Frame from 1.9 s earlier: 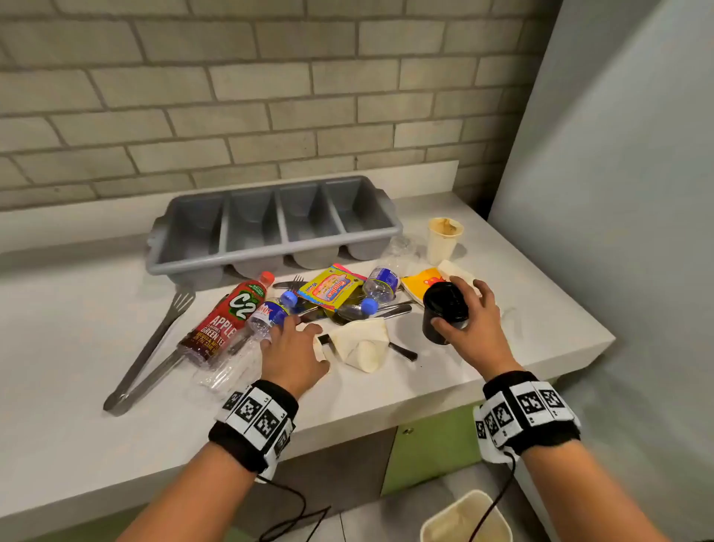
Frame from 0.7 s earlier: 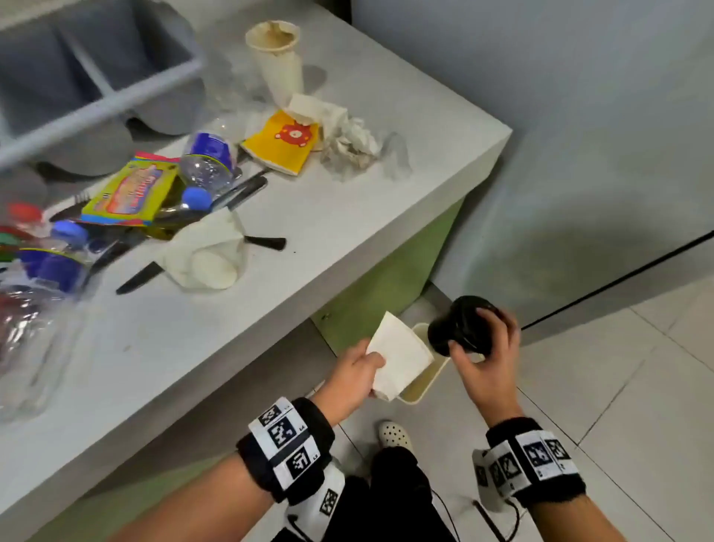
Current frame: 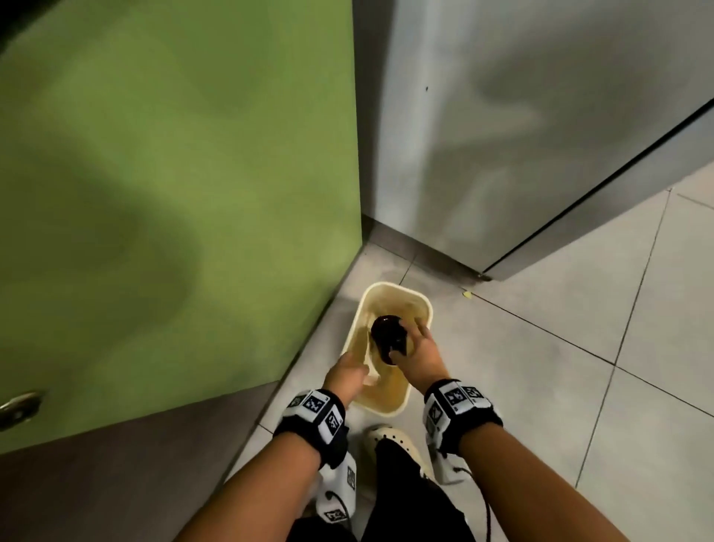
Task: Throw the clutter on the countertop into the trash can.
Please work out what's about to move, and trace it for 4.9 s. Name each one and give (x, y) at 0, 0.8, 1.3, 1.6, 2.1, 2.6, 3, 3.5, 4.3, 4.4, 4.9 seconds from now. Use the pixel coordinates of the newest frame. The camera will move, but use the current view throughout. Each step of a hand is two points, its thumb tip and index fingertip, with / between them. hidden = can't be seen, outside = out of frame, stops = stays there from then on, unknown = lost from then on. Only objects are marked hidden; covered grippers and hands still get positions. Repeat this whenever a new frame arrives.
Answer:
flattened white paper cup: (366, 364) (356, 396) (356, 396) (356, 396) (356, 396) (356, 396) (356, 396) hidden hidden hidden hidden
yellow paper packet with red bear: hidden hidden hidden outside outside hidden hidden (354, 371) (361, 354) stops
crumpled tissue wad: hidden hidden hidden hidden hidden hidden hidden (419, 341) (380, 362) stops

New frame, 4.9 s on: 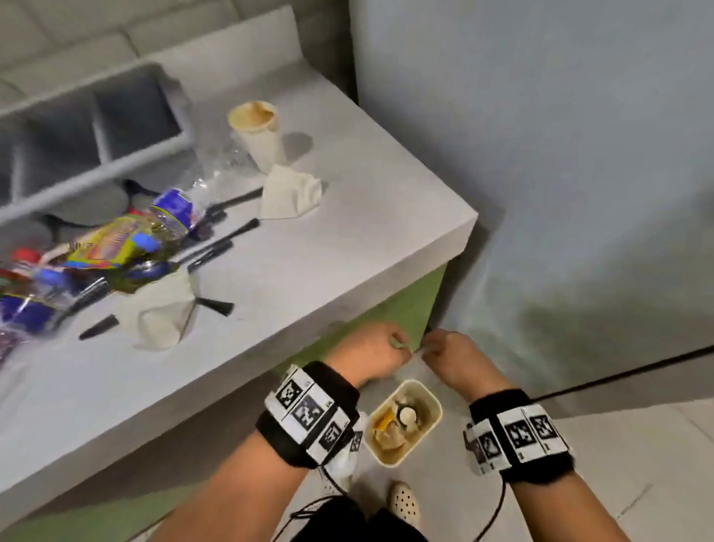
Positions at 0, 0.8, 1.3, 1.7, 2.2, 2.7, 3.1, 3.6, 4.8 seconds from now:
crushed white paper cup: (290, 192) (280, 193) (288, 201) (364, 187) (468, 399) (421, 427) (413, 411) hidden hidden
clear water bottle with blue label: (182, 206) (190, 193) (166, 175) (185, 62) (399, 414) (395, 419) (402, 407) (398, 419) (398, 419)
left hand: (411, 349)/(409, 337) (189, 214)/(161, 178) (150, 201)/(141, 170) (214, 170)/(185, 101) (395, 451)/(377, 413) (392, 431)/(382, 426) (400, 423)/(390, 416) (396, 411)/(397, 407) (82, 260)/(91, 247)
right hand: (426, 354)/(419, 341) (285, 193)/(303, 167) (297, 188)/(300, 182) (396, 185)/(391, 181) (484, 405)/(483, 394) (425, 435)/(424, 428) (416, 421)/(416, 419) (409, 423)/(410, 415) (202, 284)/(202, 266)

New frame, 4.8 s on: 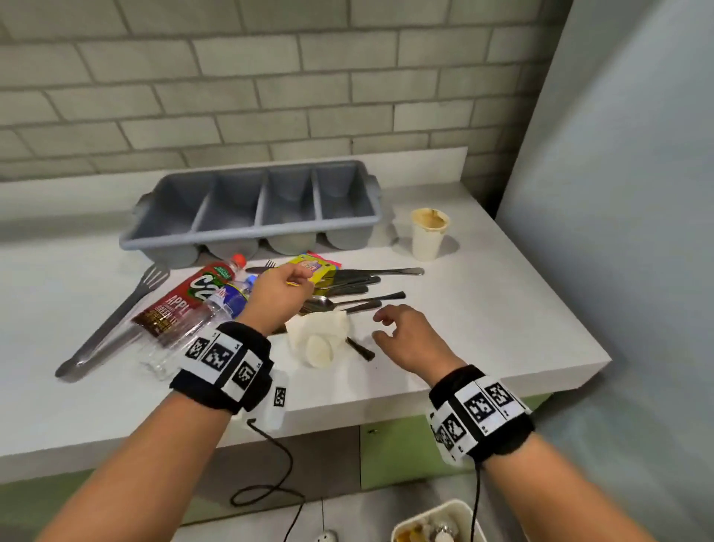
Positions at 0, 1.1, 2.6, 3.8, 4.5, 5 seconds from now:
colorful yellow candy wrapper: (314, 269) (346, 240) (433, 532) outside stops
crushed white paper cup: (318, 338) (339, 315) outside hidden hidden hidden
clear water bottle with blue label: (201, 323) (201, 323) (201, 323) (201, 323) (217, 327) (225, 333)
left hand: (308, 284)/(311, 276) (315, 243)/(319, 249) (436, 539)/(430, 530) (346, 376)/(356, 362) (174, 308)/(166, 282) (181, 308)/(173, 302)
right hand: (375, 331)/(373, 316) (363, 301)/(363, 290) outside (371, 382)/(363, 368) (185, 309)/(235, 310) (181, 320)/(225, 320)

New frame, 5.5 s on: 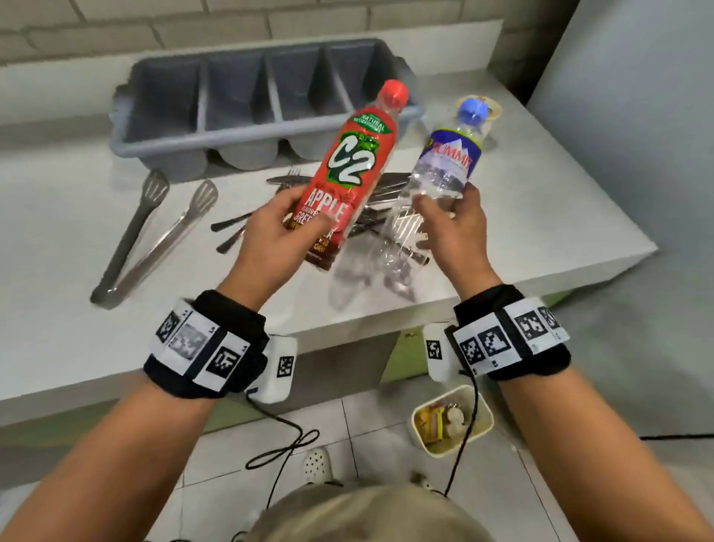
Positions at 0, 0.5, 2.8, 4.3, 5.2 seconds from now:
red C2 tea bottle: (350, 173) (505, 373) (442, 407) stops
clear water bottle with blue label: (434, 190) (587, 366) (461, 424) stops
left hand: (342, 222)/(334, 193) (504, 399)/(490, 363) unknown
right hand: (426, 196)/(448, 187) (570, 362)/(581, 355) unknown

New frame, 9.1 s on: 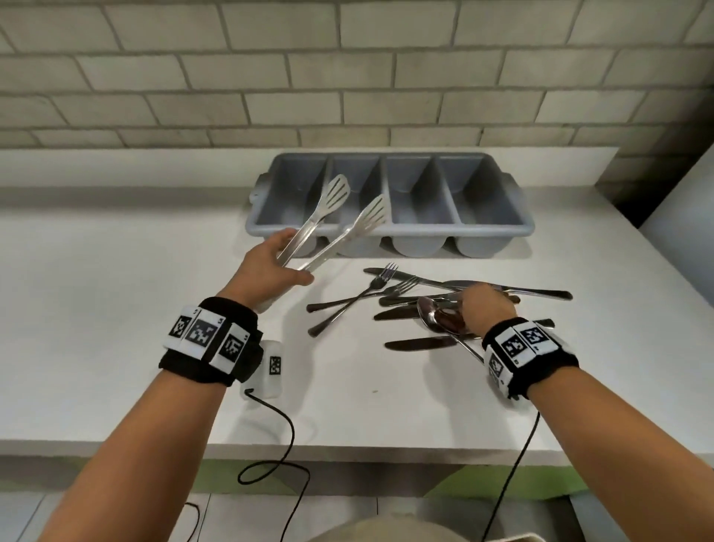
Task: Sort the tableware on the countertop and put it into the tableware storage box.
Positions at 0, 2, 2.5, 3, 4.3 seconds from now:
metal tongs: (316, 241) (297, 193) stops
metal spoon: (460, 322) (351, 188) (353, 192) stops
metal spoon: (455, 338) (455, 338) (455, 338) (455, 338) (442, 299)
metal fork: (353, 301) (353, 301) (353, 301) (353, 301) (369, 258)
right hand: (470, 307)/(464, 307) (357, 194)/(350, 196) (344, 199)/(339, 185) (421, 252)/(413, 258) (466, 310)/(455, 308)

